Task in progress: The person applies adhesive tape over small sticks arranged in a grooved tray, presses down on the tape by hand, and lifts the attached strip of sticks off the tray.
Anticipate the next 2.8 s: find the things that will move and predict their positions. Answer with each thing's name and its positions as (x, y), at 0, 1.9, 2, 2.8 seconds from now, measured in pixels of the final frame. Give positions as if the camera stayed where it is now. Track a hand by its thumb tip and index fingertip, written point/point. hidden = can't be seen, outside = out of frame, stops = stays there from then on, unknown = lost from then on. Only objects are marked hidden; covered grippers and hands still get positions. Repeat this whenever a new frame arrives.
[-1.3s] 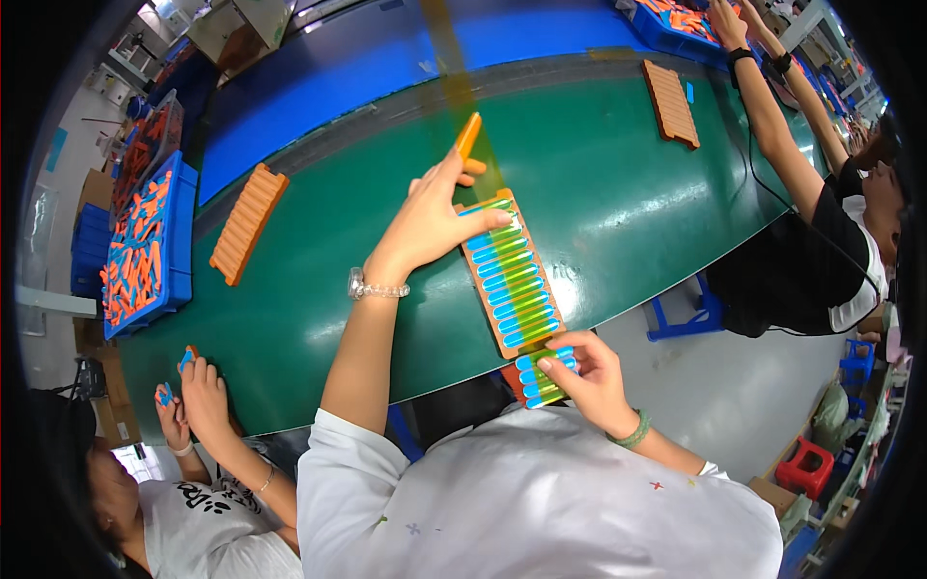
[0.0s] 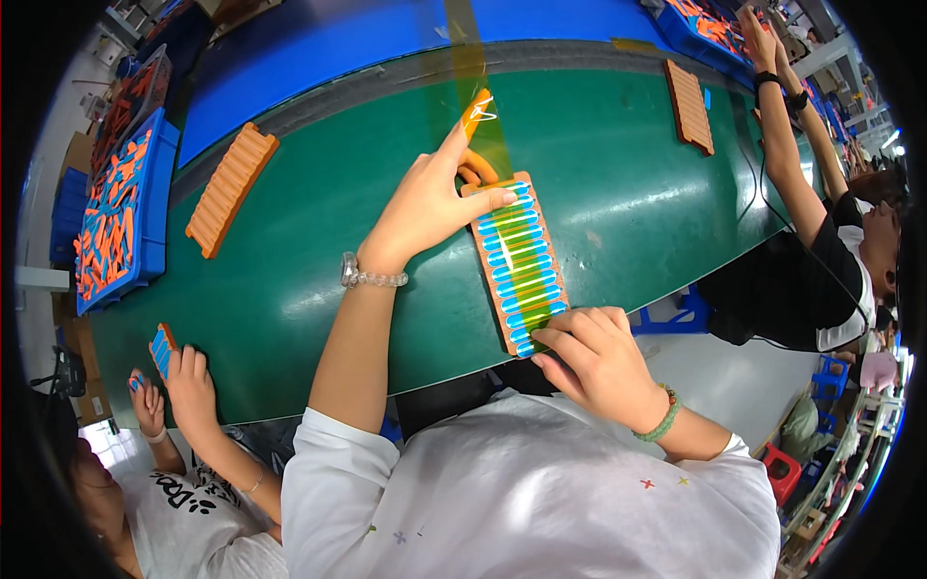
left hand: (512, 199)/(481, 107) (495, 189)/(478, 139) (498, 196)/(478, 139) (504, 187)/(480, 135)
right hand: (540, 369)/(539, 339) (541, 197)/(537, 188) (557, 194)/(553, 186) (567, 186)/(570, 184)

